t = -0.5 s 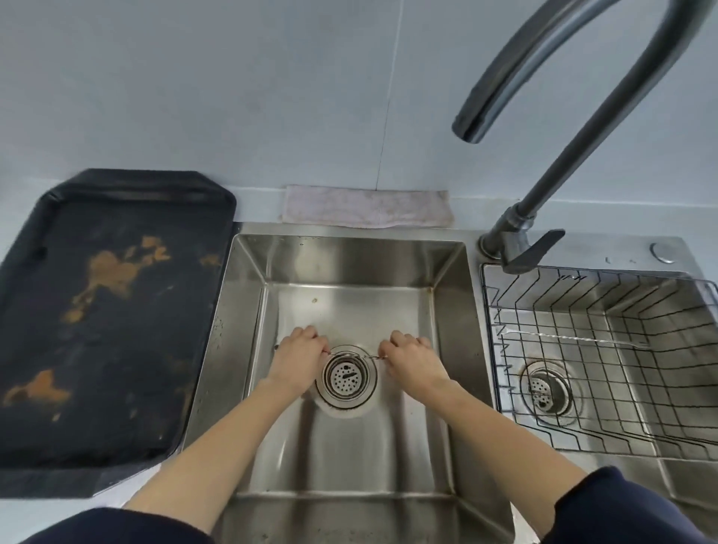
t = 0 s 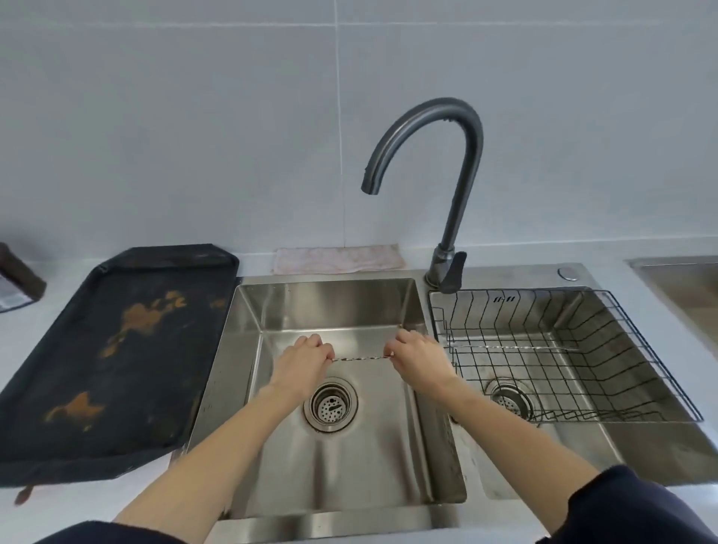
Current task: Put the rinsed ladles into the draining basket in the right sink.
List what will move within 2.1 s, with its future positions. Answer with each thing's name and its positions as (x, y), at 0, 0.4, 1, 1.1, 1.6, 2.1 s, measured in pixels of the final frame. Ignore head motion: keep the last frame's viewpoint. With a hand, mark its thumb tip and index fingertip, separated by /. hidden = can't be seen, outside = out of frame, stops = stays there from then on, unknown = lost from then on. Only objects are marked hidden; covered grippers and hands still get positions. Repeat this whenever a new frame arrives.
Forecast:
thin twisted-handle metal ladle: (359, 359) (432, 360) (535, 357) (538, 361) (526, 380) (525, 377)
left hand: (331, 352)/(333, 348) (404, 353)/(402, 351) (500, 353)/(505, 353) (503, 355)/(508, 354) (491, 375)/(493, 379) (492, 371)/(494, 374)
right hand: (393, 348)/(385, 344) (473, 352)/(462, 347) (575, 351)/(559, 347) (576, 354)/(563, 351) (563, 372)/(550, 373) (559, 371)/(549, 371)

